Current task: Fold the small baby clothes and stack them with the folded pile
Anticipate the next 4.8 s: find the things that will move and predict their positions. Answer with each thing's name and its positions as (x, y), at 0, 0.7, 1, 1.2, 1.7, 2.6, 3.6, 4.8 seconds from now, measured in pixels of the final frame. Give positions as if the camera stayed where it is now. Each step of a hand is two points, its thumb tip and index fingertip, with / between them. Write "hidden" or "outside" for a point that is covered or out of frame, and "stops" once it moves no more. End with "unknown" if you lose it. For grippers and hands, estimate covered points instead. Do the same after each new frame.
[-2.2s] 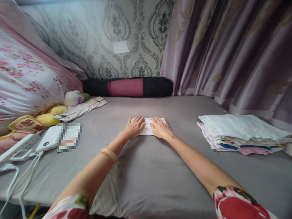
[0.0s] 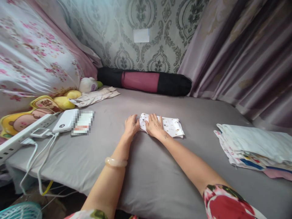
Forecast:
left hand: (138, 120)/(138, 116) (136, 119)/(138, 115) (133, 117)/(136, 113) (135, 117)/(137, 114) (144, 122)/(147, 117) (150, 126)/(152, 121) (152, 127)/(152, 122) (141, 118)/(139, 117)
right hand: (146, 121)/(149, 115) (141, 119)/(144, 113) (137, 120)/(140, 115) (138, 120)/(140, 114) (147, 121)/(148, 115) (157, 121)/(159, 115) (165, 124)/(166, 118) (183, 122)/(179, 122)

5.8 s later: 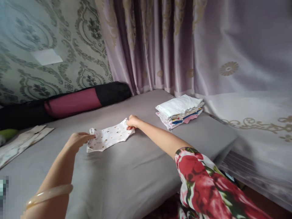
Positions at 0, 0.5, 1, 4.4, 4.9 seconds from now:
folded white dotted baby garment: (110, 136) (134, 110) (174, 98) hidden hidden
pale pink long-sleeved baby shirt: (22, 143) (22, 143) (22, 143) (22, 143) outside
left hand: (94, 136)/(91, 137) (120, 112)/(118, 115) (161, 101)/(159, 103) unknown
right hand: (128, 126)/(126, 128) (145, 100)/(145, 100) (182, 88)/(183, 90) unknown

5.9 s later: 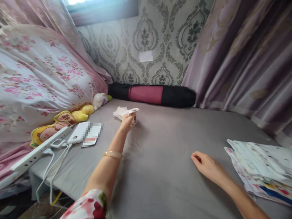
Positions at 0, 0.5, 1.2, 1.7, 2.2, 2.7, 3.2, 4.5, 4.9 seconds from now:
pale pink long-sleeved baby shirt: (125, 114) (154, 130) (180, 132) (174, 144) (185, 138) (193, 138) (171, 135) (169, 104) (169, 103)
left hand: (137, 113)/(135, 114) (160, 124)/(158, 125) (172, 125)/(172, 121) (182, 127)/(175, 132) (172, 121)/(171, 129) (178, 130)/(178, 128) (160, 118)/(157, 120) (154, 81)/(151, 84) (153, 82)/(150, 84)
right hand: (193, 156)/(193, 162) (167, 131)/(164, 123) (202, 120)/(199, 124) (180, 134)/(176, 128) (201, 125)/(199, 125) (213, 125)/(210, 124) (191, 133)/(189, 131) (198, 79)/(197, 84) (198, 82)/(198, 87)

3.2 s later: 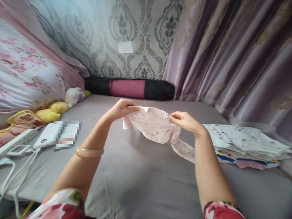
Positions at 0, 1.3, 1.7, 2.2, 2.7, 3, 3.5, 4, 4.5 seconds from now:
pale pink long-sleeved baby shirt: (153, 125) (150, 96) (149, 95) (150, 109) (151, 100) (152, 106) (154, 94) (153, 101) (147, 104)
left hand: (140, 110)/(138, 111) (132, 72)/(130, 76) (131, 73)/(128, 76) (137, 80)/(137, 83) (138, 83)/(134, 85) (137, 72)/(137, 75) (137, 71)/(135, 73) (136, 73)/(135, 75) (116, 69)/(116, 72)
right hand: (168, 120)/(167, 119) (172, 72)/(172, 76) (172, 74)/(172, 78) (169, 83)/(168, 86) (170, 83)/(171, 85) (175, 74)/(174, 77) (174, 74)/(174, 77) (175, 76)/(176, 79) (181, 75)/(179, 79)

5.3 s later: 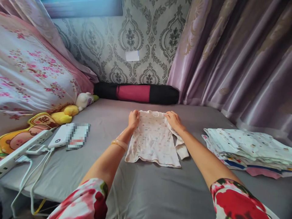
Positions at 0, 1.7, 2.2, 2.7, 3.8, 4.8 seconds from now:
pale pink long-sleeved baby shirt: (153, 137) (150, 133) (152, 130) (149, 129) stops
left hand: (138, 113)/(139, 114) (143, 111)/(141, 112) (158, 117)/(159, 116) (165, 120)/(166, 117) (174, 124)/(168, 115) (174, 126)/(167, 115)
right hand: (166, 115)/(165, 115) (158, 111)/(158, 112) (171, 117)/(172, 121) (181, 128)/(180, 126) (194, 127)/(197, 126) (182, 122)/(181, 118)

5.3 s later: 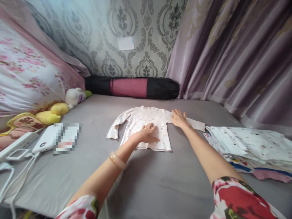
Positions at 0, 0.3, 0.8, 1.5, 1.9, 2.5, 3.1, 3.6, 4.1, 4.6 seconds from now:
left hand: (159, 140)/(158, 127) (149, 142)/(150, 131) (109, 130)/(108, 128) (114, 132)/(110, 133) (100, 109)/(98, 108) (100, 114)/(100, 112) (100, 115)/(101, 110) (100, 115)/(102, 114) (101, 114)/(101, 115) (102, 112)/(102, 112)
right hand: (171, 116)/(171, 111) (156, 115)/(159, 110) (153, 114)/(153, 110) (138, 112)/(139, 107) (132, 113)/(131, 111) (125, 114)/(130, 110) (130, 109)/(128, 110) (130, 110)/(130, 107) (131, 110)/(133, 107) (159, 115)/(162, 111)

